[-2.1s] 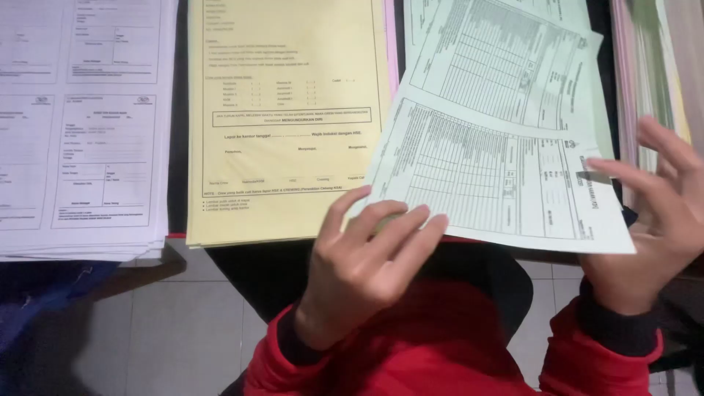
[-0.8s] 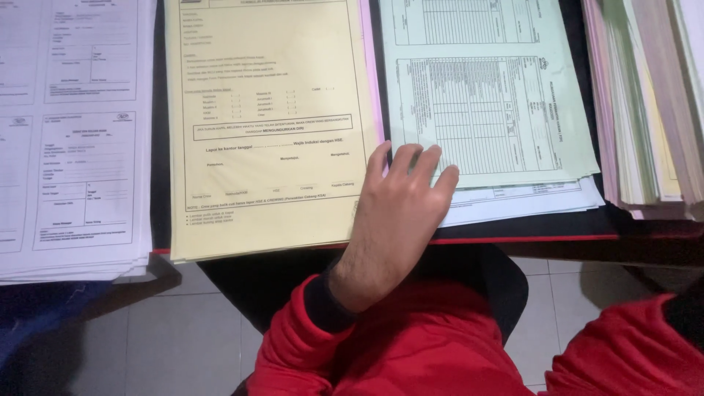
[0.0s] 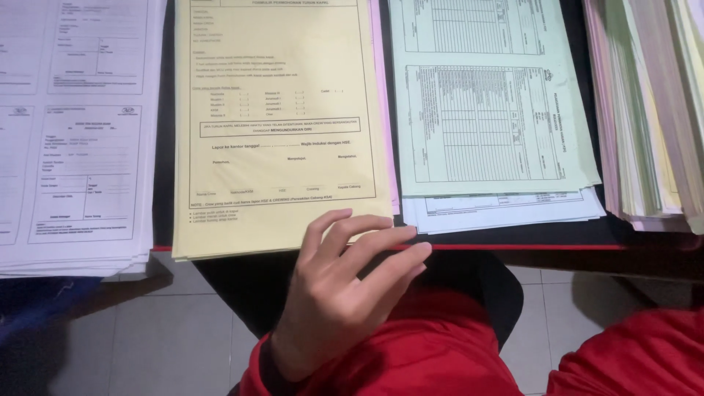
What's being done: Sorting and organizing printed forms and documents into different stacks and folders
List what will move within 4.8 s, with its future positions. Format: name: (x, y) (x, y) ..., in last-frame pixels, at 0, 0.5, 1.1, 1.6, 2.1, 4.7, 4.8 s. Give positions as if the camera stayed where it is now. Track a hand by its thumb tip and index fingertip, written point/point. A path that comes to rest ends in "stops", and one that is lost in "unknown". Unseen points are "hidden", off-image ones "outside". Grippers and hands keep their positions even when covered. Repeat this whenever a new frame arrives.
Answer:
white form with ruled table: hidden (628, 140) (373, 166) (310, 173) (161, 142) (56, 116) (56, 116)
left hand: (423, 254)/(423, 250) (369, 230)/(354, 203) (274, 206)/(246, 184) (212, 227)/(234, 233) (88, 289)/outside (377, 243)/(359, 215) (377, 245)/(359, 215)

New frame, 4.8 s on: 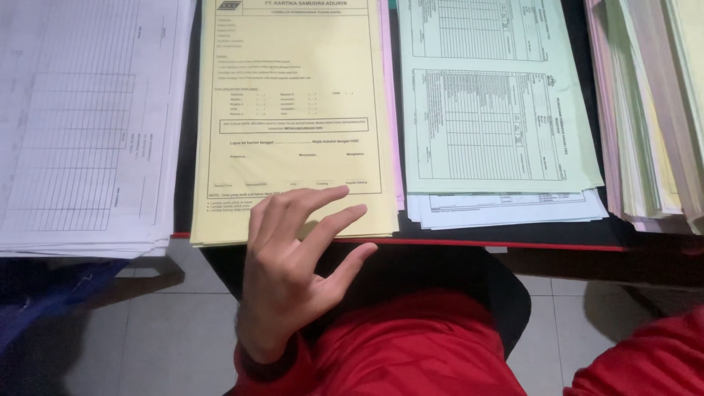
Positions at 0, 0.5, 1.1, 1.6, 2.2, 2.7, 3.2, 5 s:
yellow form with ruled table: hidden hidden (584, 107) (294, 142) (242, 130) (268, 123) (274, 119) (305, 114)
left hand: (376, 240)/(359, 211) (368, 236)/(350, 209) (386, 240)/(370, 207) (232, 222)/(238, 218) (240, 253)/(184, 198) (254, 263)/(218, 208) (239, 244)/(217, 209) (312, 143)/(308, 135)

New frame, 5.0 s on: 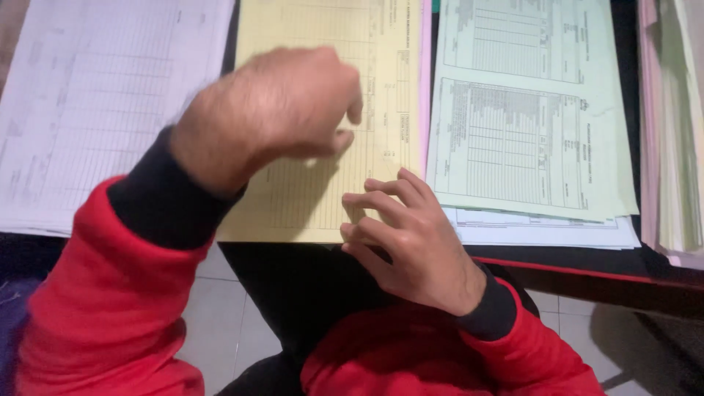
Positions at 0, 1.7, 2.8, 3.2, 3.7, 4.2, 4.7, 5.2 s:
green two-part checklist form: hidden (581, 164) (510, 136) (538, 117) (543, 99) (544, 86) (539, 96) (540, 88)
left hand: (349, 141)/(344, 132) (449, 111)/outside (547, 231)/(576, 229) (576, 293)/(615, 191) (489, 246)/(497, 137) (480, 235)/(524, 148) (482, 224)/(512, 152) (479, 210)/(509, 148)
right hand: (343, 238)/(354, 237) outside (561, 214)/(578, 197) (596, 220)/(655, 178) (614, 230)/(592, 187) (620, 213)/(599, 174) (633, 219)/(597, 190) (625, 220)/(618, 192)

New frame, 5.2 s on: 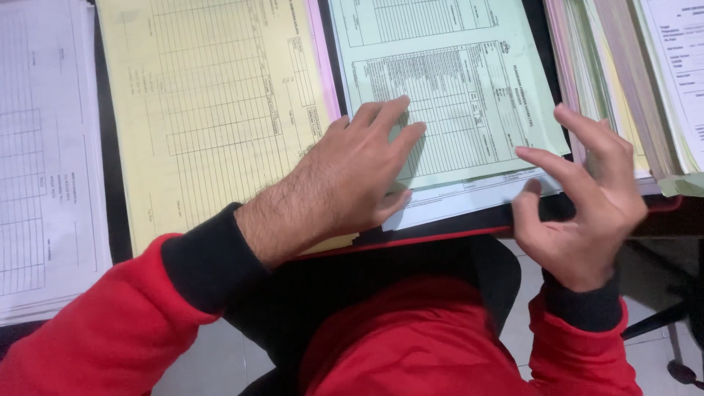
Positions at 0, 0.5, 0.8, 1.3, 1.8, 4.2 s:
white four-part receipt form: (679, 72) (679, 72) (679, 72) outside (623, 35) (56, 154)
left hand: (405, 196)/(419, 126) (410, 246)/(428, 171) (398, 336)/(395, 259) (331, 320)/(313, 244) (363, 285)/(354, 223) (120, 262)/(116, 244)

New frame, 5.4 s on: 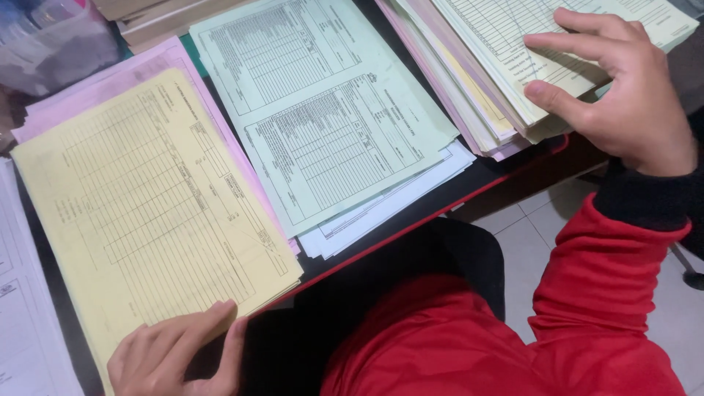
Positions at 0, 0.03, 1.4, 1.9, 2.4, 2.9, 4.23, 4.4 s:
yellow grid form with blue scribbles: (539, 27) (539, 27) (537, 13) (480, 38) (210, 187) (132, 234) (117, 243) (121, 238)
left hand: (239, 310)/(227, 309) (239, 310)/(227, 309) (236, 321)/(225, 311) (244, 323)/(221, 310) (164, 352)/(66, 366) (93, 387)/(91, 383) (151, 375)/(138, 359) (184, 347)/(172, 329)
right hand: (529, 90)/(533, 39) (529, 89)/(532, 40) (620, 46)/(608, 38) (547, 77)/(513, 66) (195, 300)/(182, 303) (171, 368)/(152, 361) (211, 350)/(190, 336) (206, 355)/(192, 333)

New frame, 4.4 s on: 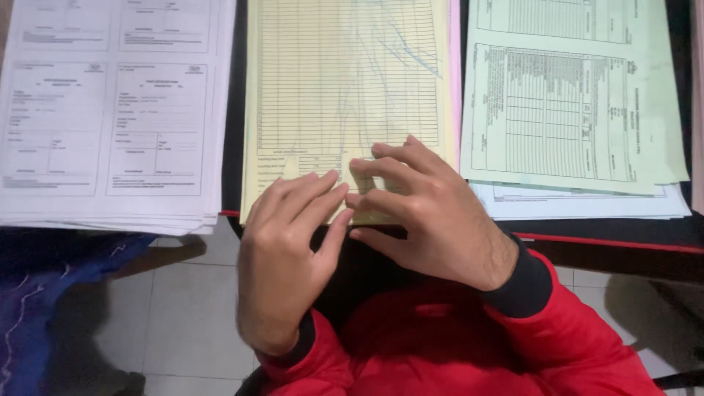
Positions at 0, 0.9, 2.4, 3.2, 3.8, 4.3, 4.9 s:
yellow grid form with blue scribbles: (350, 75) (379, 77) stops
green docket form: hidden outside (568, 57) (554, 56) (550, 52) (556, 46) (560, 44)
left hand: (346, 210)/(348, 188) (356, 202)/(354, 187) (509, 187)/(506, 186) (507, 189)/(522, 157) (511, 194)/(503, 179) (508, 186)/(500, 194) (502, 185)/(507, 170)
right hand: (351, 229)/(354, 203) outside (543, 205)/(572, 136) (575, 202)/(623, 120) (580, 195)/(627, 119) (587, 194)/(626, 126) (592, 189)/(627, 124)

